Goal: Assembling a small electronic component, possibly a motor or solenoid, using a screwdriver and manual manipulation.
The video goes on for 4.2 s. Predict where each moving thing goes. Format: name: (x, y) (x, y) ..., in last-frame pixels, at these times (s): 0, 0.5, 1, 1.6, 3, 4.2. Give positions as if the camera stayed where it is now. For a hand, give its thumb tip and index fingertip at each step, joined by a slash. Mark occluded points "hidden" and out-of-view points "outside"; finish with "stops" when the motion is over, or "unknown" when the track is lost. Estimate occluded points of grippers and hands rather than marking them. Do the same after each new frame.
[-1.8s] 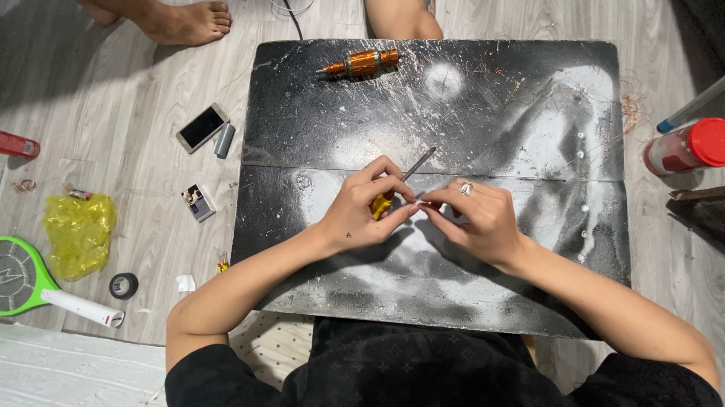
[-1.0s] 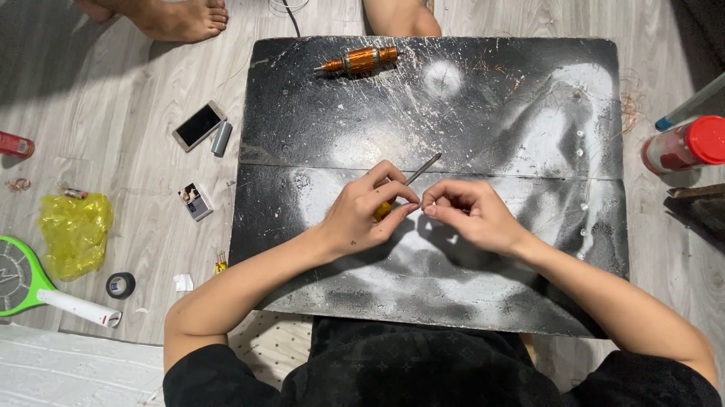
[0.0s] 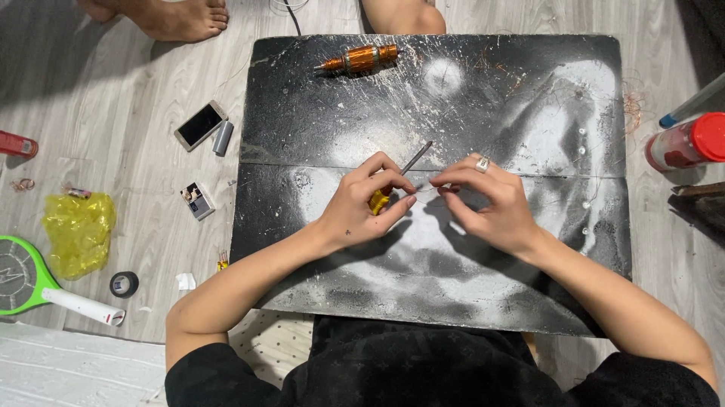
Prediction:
yellow and red screwdriver: (386, 191) (380, 189) (381, 187) (368, 169) (372, 185) (380, 207)
left hand: (411, 196)/(410, 190) (408, 191)/(412, 183) (413, 197)/(419, 186) (383, 171)/(378, 164) (382, 181)/(380, 174) (371, 211)/(392, 206)
right hand: (443, 190)/(433, 183) (434, 195)/(431, 177) (436, 207)/(431, 201) (434, 204)/(425, 199) (426, 221)/(424, 216) (420, 210)/(415, 194)

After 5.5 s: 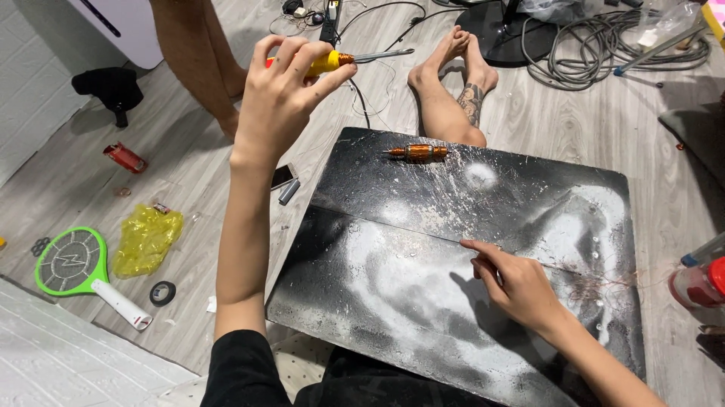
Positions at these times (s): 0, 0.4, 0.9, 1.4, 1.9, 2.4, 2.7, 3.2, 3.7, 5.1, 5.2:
yellow and red screwdriver: (336, 61) (335, 63) (334, 65) (334, 68) (385, 127) (413, 230) (406, 227) (403, 223) (411, 221) stops
thin copper wire: (572, 275) (576, 276) (576, 279) (576, 281) (591, 274) (602, 267) (602, 262) (605, 260) (601, 259) stops
left hand: (327, 73)/(352, 61) (327, 76)/(351, 66) (326, 78)/(349, 67) (323, 81)/(349, 69) (369, 149)/(401, 128) (408, 244)/(421, 223) (405, 249)/(407, 233) (428, 236)/(442, 209) (482, 257)/(485, 252) (482, 264)/(485, 257) (483, 266)/(486, 257)
right hand: (477, 266)/(466, 239) (477, 270)/(464, 243) (476, 273)/(463, 246) (475, 274)/(462, 247) (473, 267)/(475, 233) (505, 260)/(514, 236) (513, 251)/(508, 230) (503, 275)/(506, 241) (498, 273)/(501, 251) (504, 263)/(512, 275) (504, 261)/(507, 274)

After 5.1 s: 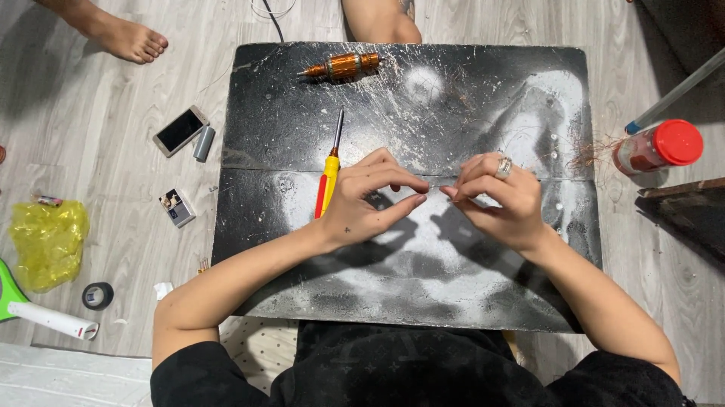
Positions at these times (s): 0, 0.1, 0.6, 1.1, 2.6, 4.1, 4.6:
right hand: (449, 184)/(457, 197) (449, 182)/(453, 196) (437, 202)/(440, 193) (441, 198)/(437, 197) (437, 197)/(435, 195) (432, 197)/(432, 197) (432, 204)/(434, 205)

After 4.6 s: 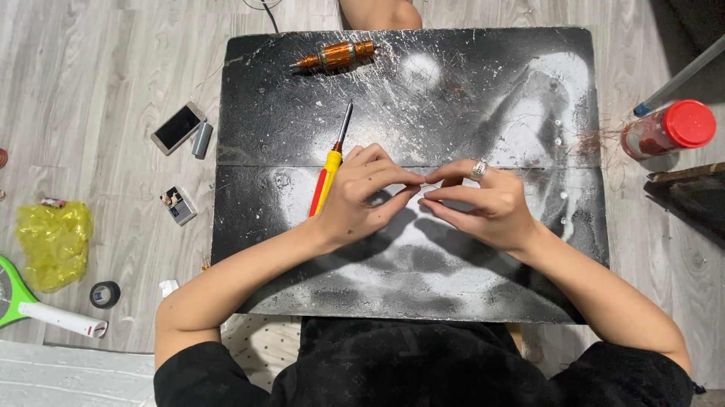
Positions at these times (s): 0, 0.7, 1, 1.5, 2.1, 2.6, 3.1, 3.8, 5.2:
left hand: (417, 186)/(422, 182) (412, 183)/(412, 182) (411, 181)/(412, 179) (427, 198)/(422, 202) (411, 197)/(416, 203) (418, 207)/(419, 210) (418, 196)/(415, 199) (411, 185)/(414, 185) (412, 185)/(415, 191)
right hand: (429, 197)/(431, 199) (425, 196)/(429, 198) (426, 186)/(431, 193) (435, 194)/(423, 189) (429, 204)/(426, 204) (439, 190)/(455, 187) (449, 190)/(461, 171) (429, 193)/(427, 192) (429, 199)/(429, 199)

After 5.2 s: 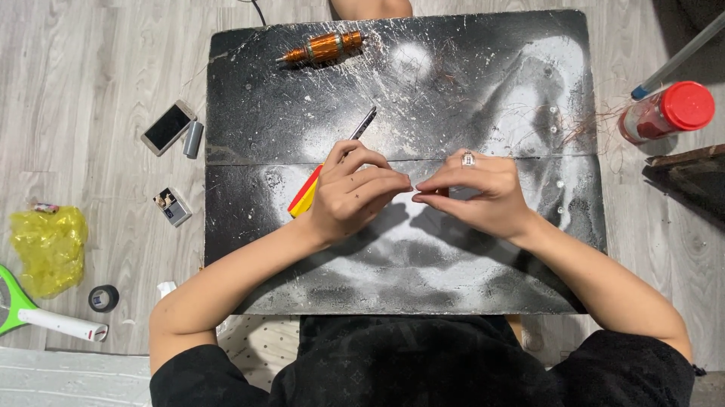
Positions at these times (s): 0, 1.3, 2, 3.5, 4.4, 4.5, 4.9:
thin copper wire: (535, 138) (534, 138) (534, 134) (533, 136) (539, 137) (542, 139) (529, 153)
left hand: (405, 178)/(409, 184) (410, 184)/(410, 187) (403, 172)/(403, 173) (403, 177)/(418, 176) (375, 137)/(377, 138) (370, 133)/(372, 134) (360, 125)/(359, 128)
right hand: (424, 192)/(424, 192) (424, 185)/(426, 187) (427, 177)/(428, 178) (427, 179)/(424, 156) (440, 154)/(453, 168) (450, 147)/(464, 164) (521, 160)/(536, 165)

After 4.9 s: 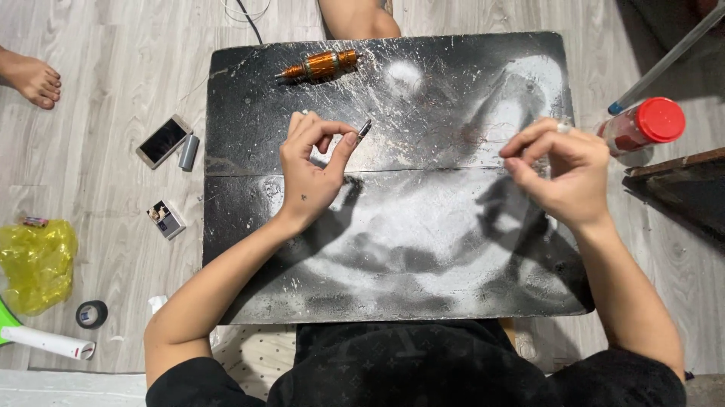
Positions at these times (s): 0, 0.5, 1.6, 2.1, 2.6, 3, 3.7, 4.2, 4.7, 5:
thin copper wire: (515, 161) (501, 167) (518, 173) (522, 166) (492, 149) (495, 133) (492, 137) (492, 130) stops
left hand: (355, 135)/(354, 138) (373, 174)/(368, 173) (412, 231)/(433, 184) (404, 229)/(393, 224) (375, 190)/(362, 197) (371, 165)/(351, 186) (362, 144)/(341, 160) (360, 175)/(341, 176) (357, 172)/(355, 161) (350, 174)/(380, 132)
right hand: (508, 168)/(522, 172) (487, 164)/(498, 169) (424, 198)/(431, 198) (456, 185)/(445, 174) (494, 142)/(486, 144) (521, 129)/(514, 123) (509, 134)/(513, 137) (530, 125)/(532, 127) stops

